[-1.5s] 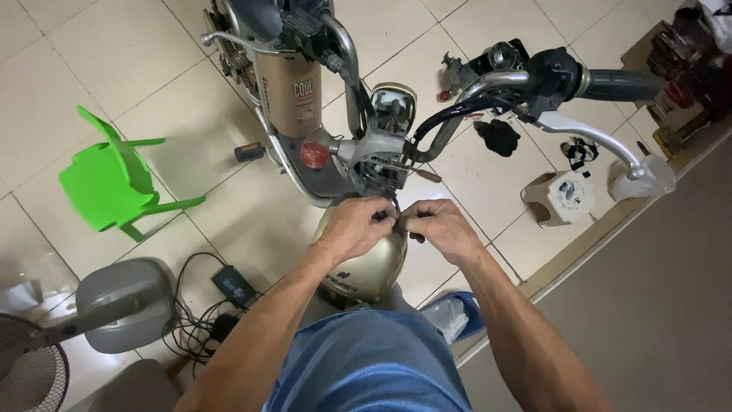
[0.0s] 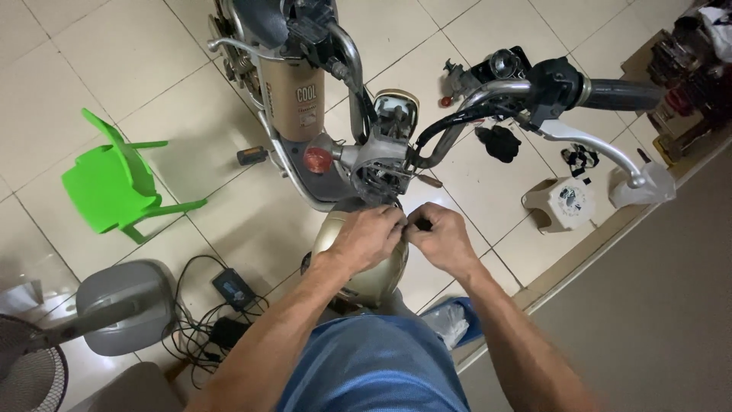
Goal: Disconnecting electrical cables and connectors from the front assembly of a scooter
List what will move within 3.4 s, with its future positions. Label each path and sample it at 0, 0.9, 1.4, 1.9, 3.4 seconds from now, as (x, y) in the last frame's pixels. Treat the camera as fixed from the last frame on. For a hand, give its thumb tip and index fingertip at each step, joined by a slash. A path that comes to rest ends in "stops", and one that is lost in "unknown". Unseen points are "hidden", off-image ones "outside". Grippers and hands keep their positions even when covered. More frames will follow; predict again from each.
black electrical cable with connector: (405, 225) (406, 227) (410, 218) (413, 213) (387, 231)
left hand: (401, 226)/(399, 225) (403, 223)/(394, 230) (405, 217)/(399, 222) (408, 218)/(408, 210) (362, 236)/(381, 221)
right hand: (410, 229)/(406, 223) (408, 229)/(406, 226) (417, 223)/(411, 208) (422, 215)/(422, 210) (378, 234)/(374, 228)

